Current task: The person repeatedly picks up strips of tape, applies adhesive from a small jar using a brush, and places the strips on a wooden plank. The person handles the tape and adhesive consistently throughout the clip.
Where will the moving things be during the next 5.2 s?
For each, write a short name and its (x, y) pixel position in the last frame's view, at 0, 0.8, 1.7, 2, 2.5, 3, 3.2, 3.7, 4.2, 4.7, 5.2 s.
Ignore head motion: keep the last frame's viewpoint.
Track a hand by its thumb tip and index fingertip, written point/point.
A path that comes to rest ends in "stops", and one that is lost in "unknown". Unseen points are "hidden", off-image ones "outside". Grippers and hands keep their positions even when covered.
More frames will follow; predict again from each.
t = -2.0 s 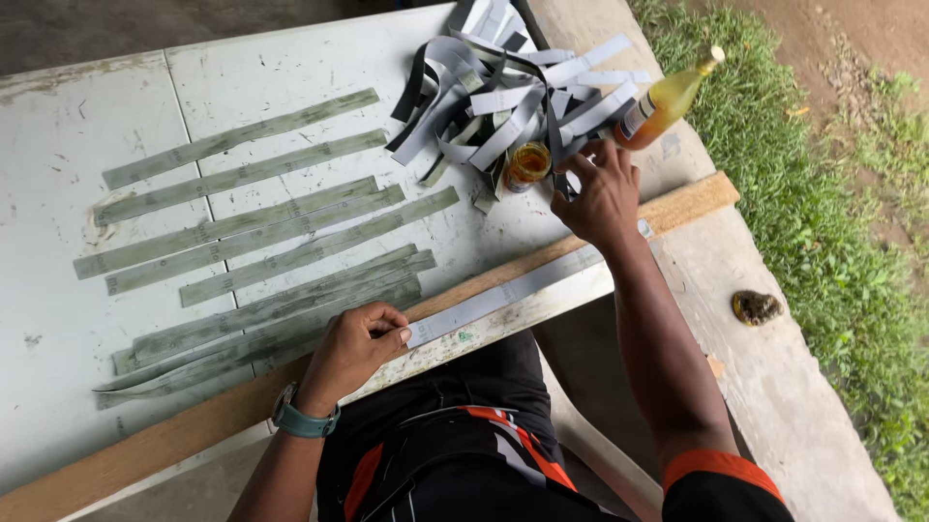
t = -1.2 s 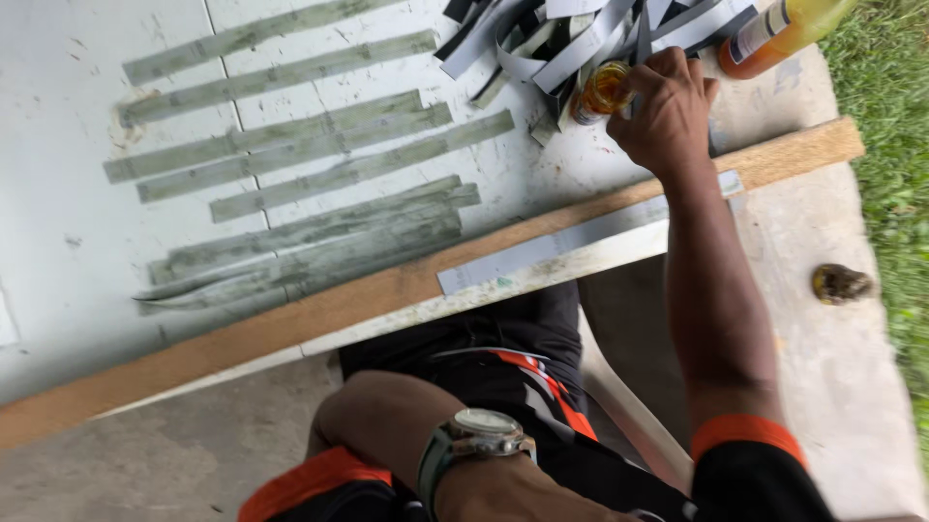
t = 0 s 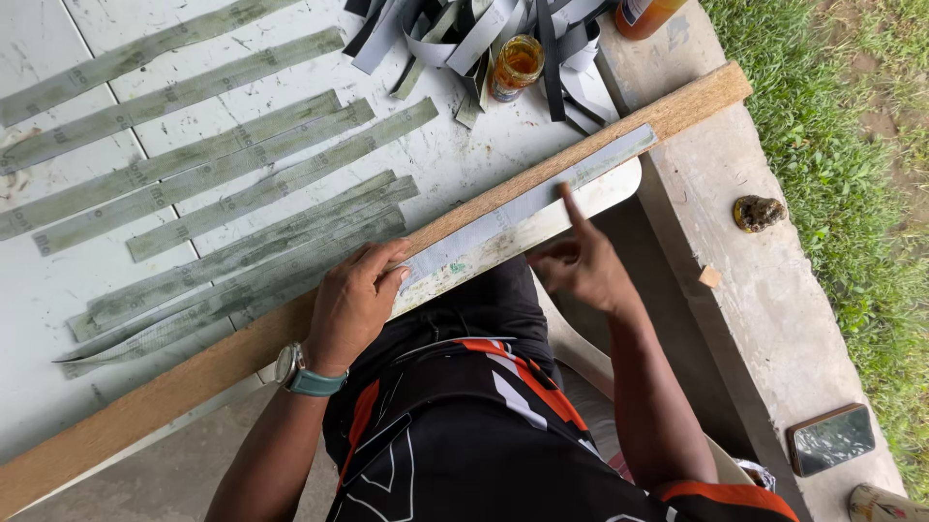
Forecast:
gray tape strip: (525, 204) (520, 203) (530, 197) (530, 193) (529, 194) (517, 212) (518, 205) (504, 215) (497, 229) (508, 212) (515, 208)
left hand: (406, 271)/(404, 242) (412, 284)/(391, 257) (399, 268)/(385, 251) (403, 265)/(386, 249) (401, 263)/(382, 235) (397, 283)/(382, 262) (396, 283)/(380, 262) (386, 279)/(380, 259) (386, 281)/(373, 266) (376, 279)/(368, 263) (375, 276)/(360, 250)
right hand: (546, 266)/(564, 185) (545, 87)/(521, 67) (535, 298)/(523, 208) (471, 321)/(474, 231) (437, 349)/(406, 295) (664, 181)/(642, 137) (646, 168)/(629, 137) (564, 87)/(532, 58) (555, 88)/(523, 80) (624, 219)/(635, 140) (553, 258)/(569, 174)

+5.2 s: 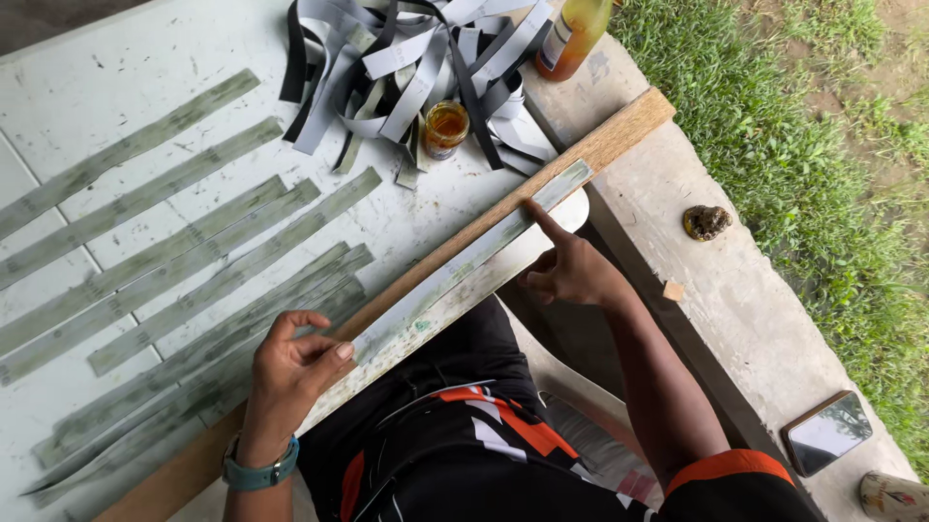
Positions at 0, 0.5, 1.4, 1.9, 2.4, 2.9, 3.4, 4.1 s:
gray tape strip: (467, 261) (462, 263) (461, 250) (467, 257) (477, 244) (484, 232) (474, 241) (460, 253)
left hand: (346, 347)/(328, 323) (348, 347)/(333, 325) (347, 338)/(330, 315) (344, 344)/(319, 322) (352, 337)/(326, 311) (328, 326)/(315, 310) (355, 342)/(339, 326) (353, 351)/(343, 341)
right hand: (519, 296)/(520, 211) (540, 278)/(533, 204) (465, 137)/(450, 114) (520, 262)/(516, 176) (431, 376)/(411, 278) (416, 379)/(371, 312) (436, 353)/(397, 318) (574, 220)/(561, 184)

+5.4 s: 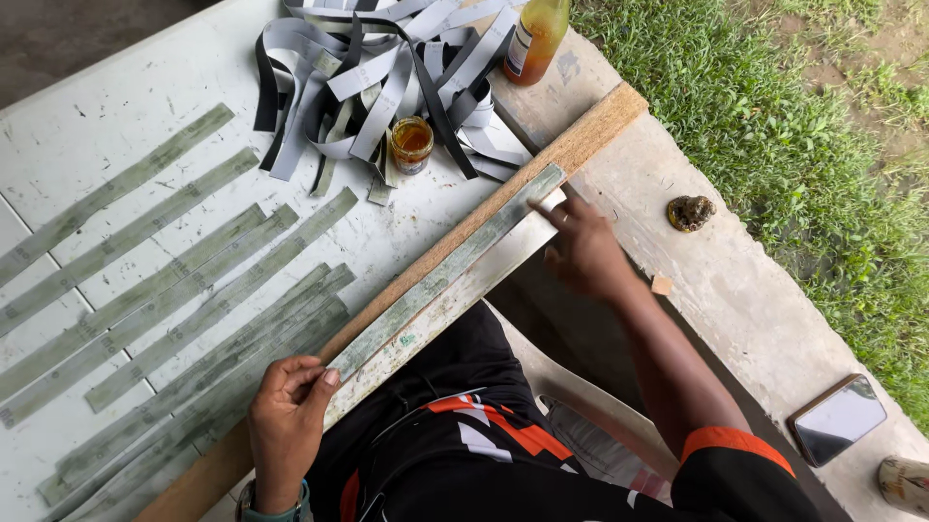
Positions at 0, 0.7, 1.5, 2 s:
gray tape strip: (446, 273) (449, 286) (178, 346) (184, 341)
left hand: (333, 374)/(320, 361) (341, 382)/(314, 361) outside outside
right hand: (549, 258)/(521, 215) (463, 333)/(414, 263) (323, 252)/(268, 226) (326, 158)/(279, 113)

